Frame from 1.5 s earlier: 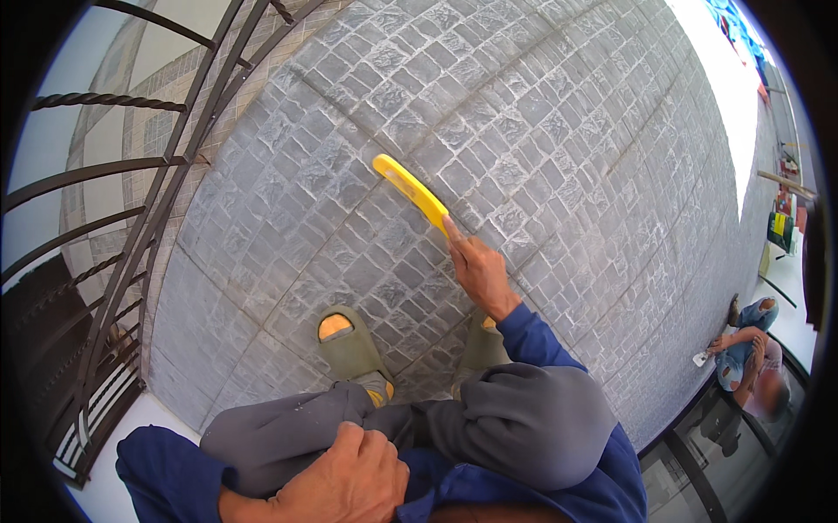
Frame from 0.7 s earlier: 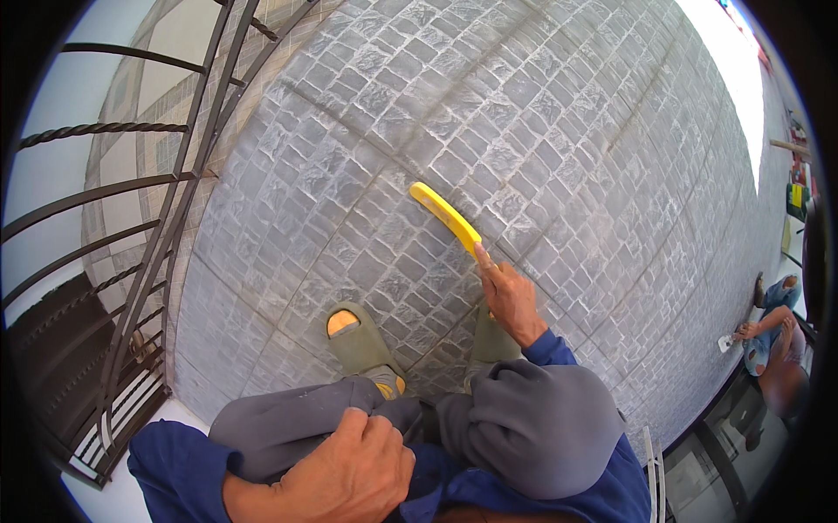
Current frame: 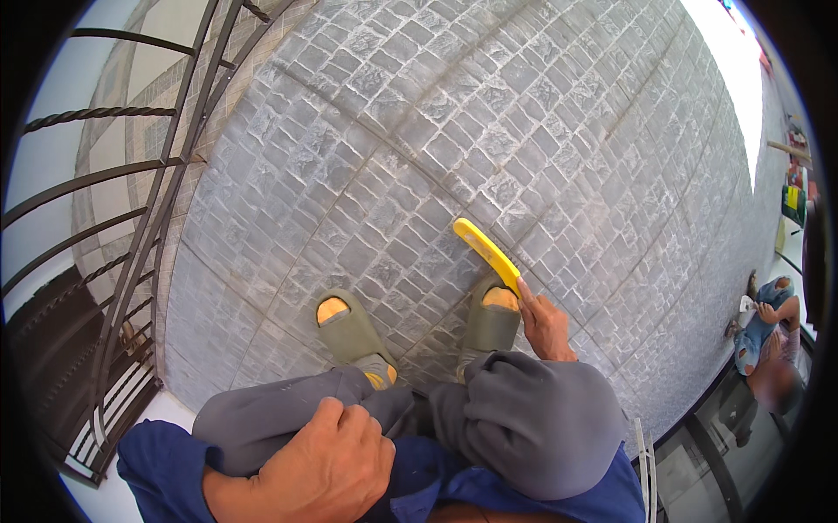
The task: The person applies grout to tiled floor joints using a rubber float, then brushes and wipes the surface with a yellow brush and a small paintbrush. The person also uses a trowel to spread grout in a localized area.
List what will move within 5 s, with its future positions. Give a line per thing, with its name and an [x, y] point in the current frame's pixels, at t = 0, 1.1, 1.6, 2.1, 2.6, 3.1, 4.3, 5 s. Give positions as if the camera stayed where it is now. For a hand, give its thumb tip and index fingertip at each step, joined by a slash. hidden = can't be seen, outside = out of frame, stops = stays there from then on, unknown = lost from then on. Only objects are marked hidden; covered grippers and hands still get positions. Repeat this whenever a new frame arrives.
yellow wire brush: [501, 264] [464, 217] [489, 247] [446, 200] [542, 295] [428, 186] [511, 260] [525, 279]
left hand: [369, 469]/[364, 456] [372, 471]/[358, 462] [379, 467]/[366, 458] [380, 473]/[367, 465] [359, 474]/[344, 467] [384, 468]/[369, 463] [362, 483]/[347, 478] [365, 480]/[352, 469]
right hand: [515, 299]/[514, 272] [485, 263]/[482, 233] [510, 288]/[510, 260] [473, 245]/[468, 216] [553, 325]/[554, 300] [454, 228]/[451, 198] [526, 294]/[529, 265] [534, 308]/[539, 282]

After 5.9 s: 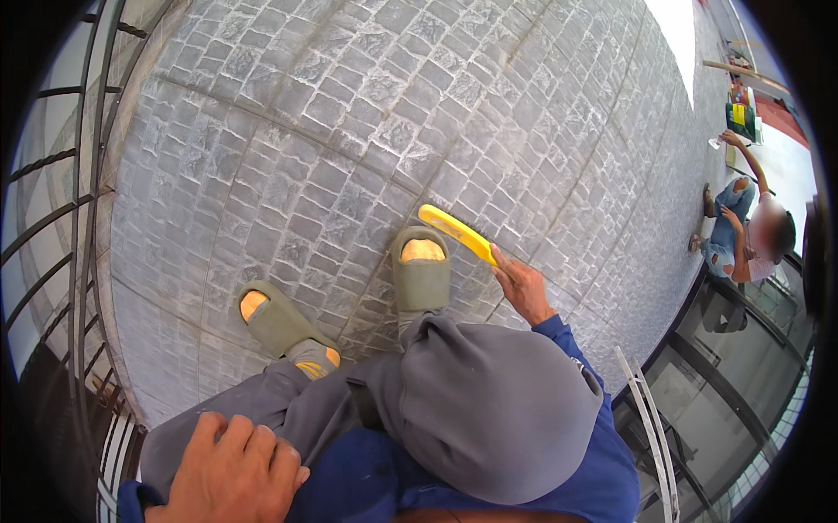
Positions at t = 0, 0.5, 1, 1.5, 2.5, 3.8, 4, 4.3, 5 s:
yellow wire brush: [474, 242] [320, 151] [451, 226] [471, 236] [258, 201] [242, 186] [219, 278] [226, 250] [216, 119]
left hand: [300, 477]/[280, 473] [320, 472]/[302, 468] [304, 480]/[285, 473] [318, 478]/[302, 472] [284, 228]/[300, 239] [241, 216]/[230, 223] [221, 302]/[214, 308] [226, 280]/[219, 287] [184, 162]/[181, 186]
right hand: [490, 270]/[491, 241] [354, 187]/[349, 153] [473, 264]/[477, 235] [487, 259]/[486, 230] [336, 272]/[310, 219] [393, 267]/[380, 253] [389, 269]/[378, 256] [384, 272]/[375, 259] [532, 274]/[548, 267]

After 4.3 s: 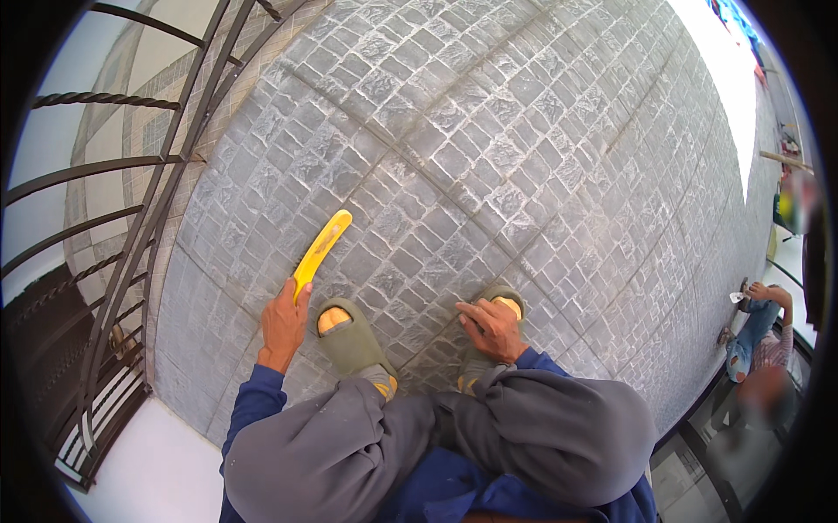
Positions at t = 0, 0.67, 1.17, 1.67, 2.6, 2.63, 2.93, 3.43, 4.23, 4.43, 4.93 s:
yellow wire brush: [313, 259] [371, 143] [454, 264] [536, 191] [556, 173] [555, 173] [512, 247] [546, 172] [562, 172] [542, 200] [562, 160]
left hand: [306, 287]/[295, 291] [336, 174]/[319, 194] [441, 288]/[430, 302] [531, 205]/[508, 218] [550, 190]/[527, 195] [548, 192]/[525, 197] [505, 263]/[492, 267] [533, 189]/[520, 203] [552, 186]/[537, 205] [539, 207]/[520, 224] [555, 173]/[539, 180]
right hand: [464, 320]/[460, 306] [582, 345]/[596, 341] [566, 377]/[574, 387] stops

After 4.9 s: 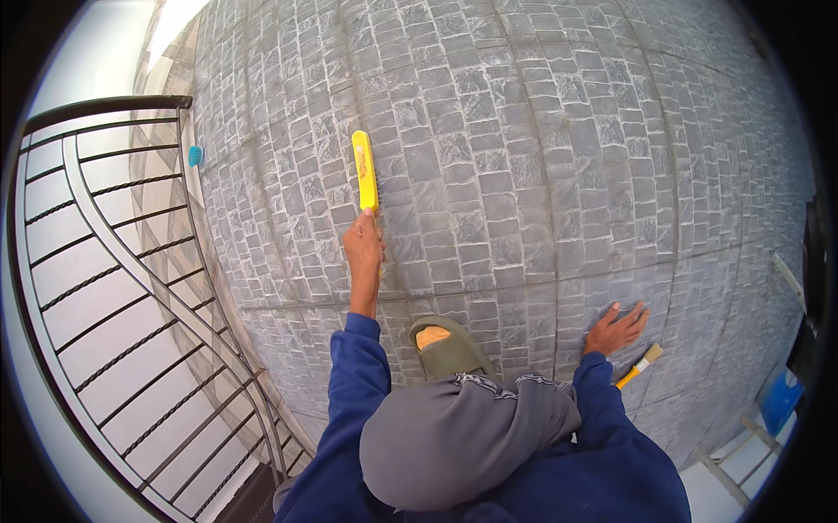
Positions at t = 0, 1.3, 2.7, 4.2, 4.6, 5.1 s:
yellow wire brush: [368, 190] [370, 180] [369, 203] [181, 195] [283, 156] [215, 106]
left hand: [367, 212]/[379, 217] [369, 208]/[376, 228] [370, 227]/[377, 238] [195, 209]/[200, 231] [284, 177]/[279, 175] [229, 116]/[227, 101]

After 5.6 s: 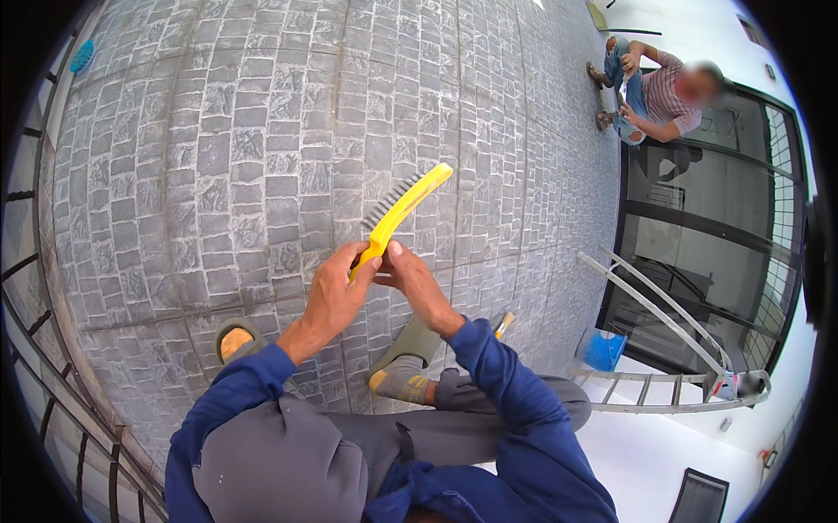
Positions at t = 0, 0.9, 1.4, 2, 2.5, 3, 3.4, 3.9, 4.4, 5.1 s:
yellow wire brush: [390, 222] [362, 280] [361, 173] [365, 252] [357, 147] [339, 87] [345, 293] [336, 225] [327, 121] [317, 157]
left hand: [375, 254]/[370, 242] [180, 440]/[182, 454] [184, 449]/[187, 464] [184, 452]/[188, 467] [186, 450]/[189, 465] [185, 450]/[189, 466] [194, 454]/[198, 470] [185, 445]/[189, 461] stops
right hand: [398, 244]/[374, 246] [359, 305]/[370, 309] [355, 199]/[368, 207] [365, 283]/[368, 281] [358, 181]/[368, 186] [336, 119]/[349, 126] [339, 311]/[353, 312] [328, 262]/[342, 265] [316, 158]/[330, 168] [305, 188]/[320, 197]

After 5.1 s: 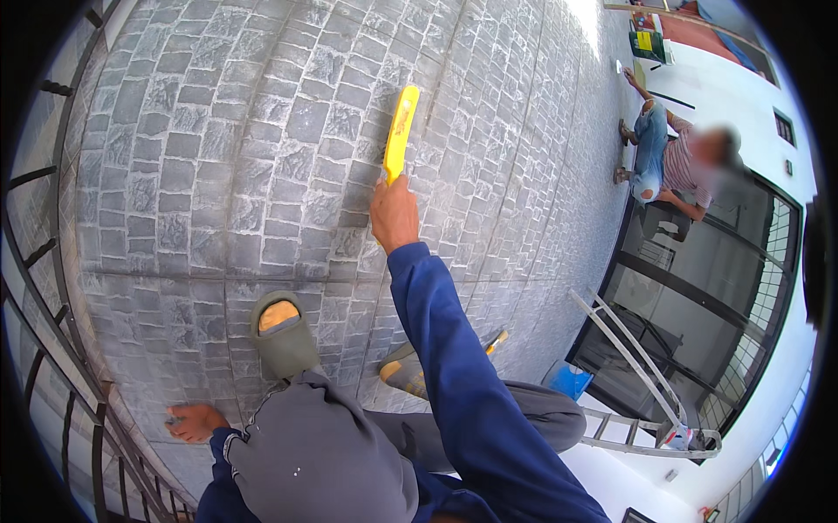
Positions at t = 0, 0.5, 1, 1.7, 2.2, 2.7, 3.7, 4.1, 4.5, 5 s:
yellow wire brush: [395, 153] [367, 252] [411, 145] [379, 208] [396, 140] [418, 83] [366, 209] [397, 142] [383, 179] [359, 291]
right hand: [377, 180]/[386, 191] [367, 278]/[361, 295] [401, 174]/[393, 197] [375, 224]/[366, 247] [391, 163]/[374, 197] [412, 103]/[399, 136] [365, 223]/[351, 248] [390, 172]/[373, 205] [378, 206]/[367, 239] [355, 311]/[346, 329]

